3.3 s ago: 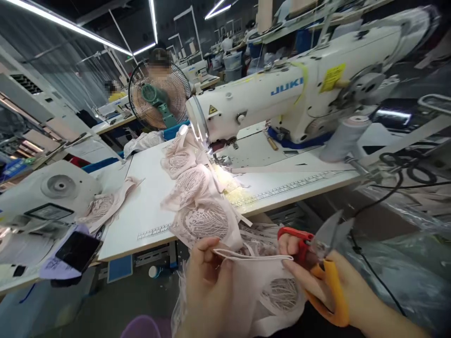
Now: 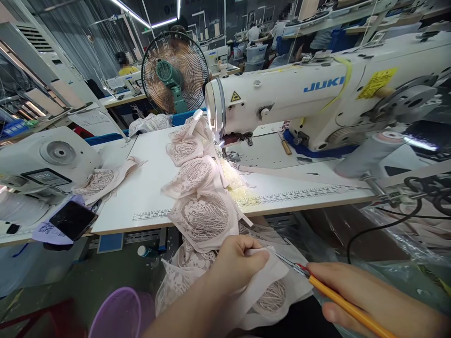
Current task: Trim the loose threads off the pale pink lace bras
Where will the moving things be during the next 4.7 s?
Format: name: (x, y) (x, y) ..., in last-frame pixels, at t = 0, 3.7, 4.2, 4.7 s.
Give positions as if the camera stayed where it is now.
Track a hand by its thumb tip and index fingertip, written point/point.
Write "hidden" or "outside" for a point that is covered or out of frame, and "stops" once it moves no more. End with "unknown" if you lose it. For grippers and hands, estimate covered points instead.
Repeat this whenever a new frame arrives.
orange and red handled scissors: (314, 280) hidden hidden (270, 246)
pale pink lace bra: (202, 202) (237, 303) (233, 295) (244, 295)
left hand: (273, 255)/(260, 263) (236, 264)/(225, 273) (237, 266)/(223, 276) (238, 270)/(225, 282)

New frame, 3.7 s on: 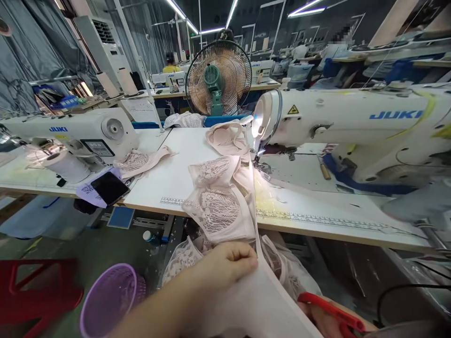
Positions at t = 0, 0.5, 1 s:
left hand: (266, 264)/(250, 270) (262, 268)/(246, 273) (260, 273)/(246, 279)

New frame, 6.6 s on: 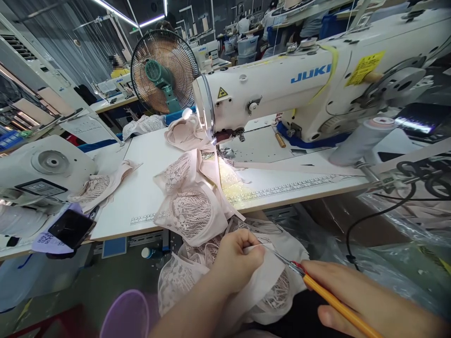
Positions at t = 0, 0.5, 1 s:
orange and red handled scissors: (307, 279) (310, 279) (325, 265)
right hand: (309, 312)/(315, 303) (308, 306)/(315, 307) (297, 274)/(325, 287)

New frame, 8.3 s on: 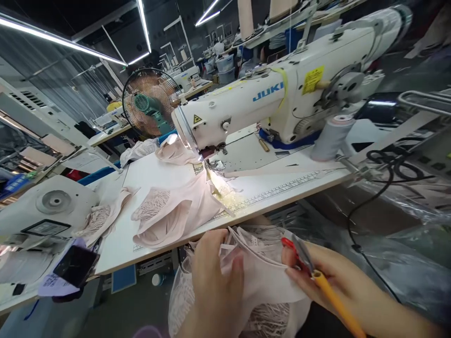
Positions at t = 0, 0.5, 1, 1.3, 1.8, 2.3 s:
orange and red handled scissors: (315, 274) (309, 278) (302, 282) (299, 284) (295, 282) (307, 265)
pale pink lace bra: (259, 286) (265, 301) (264, 297) (262, 295) stops
left hand: (234, 255)/(231, 237) (272, 271)/(279, 283) (269, 262)/(260, 266) (259, 258)/(255, 261) (255, 257)/(251, 261) (257, 256)/(251, 261)

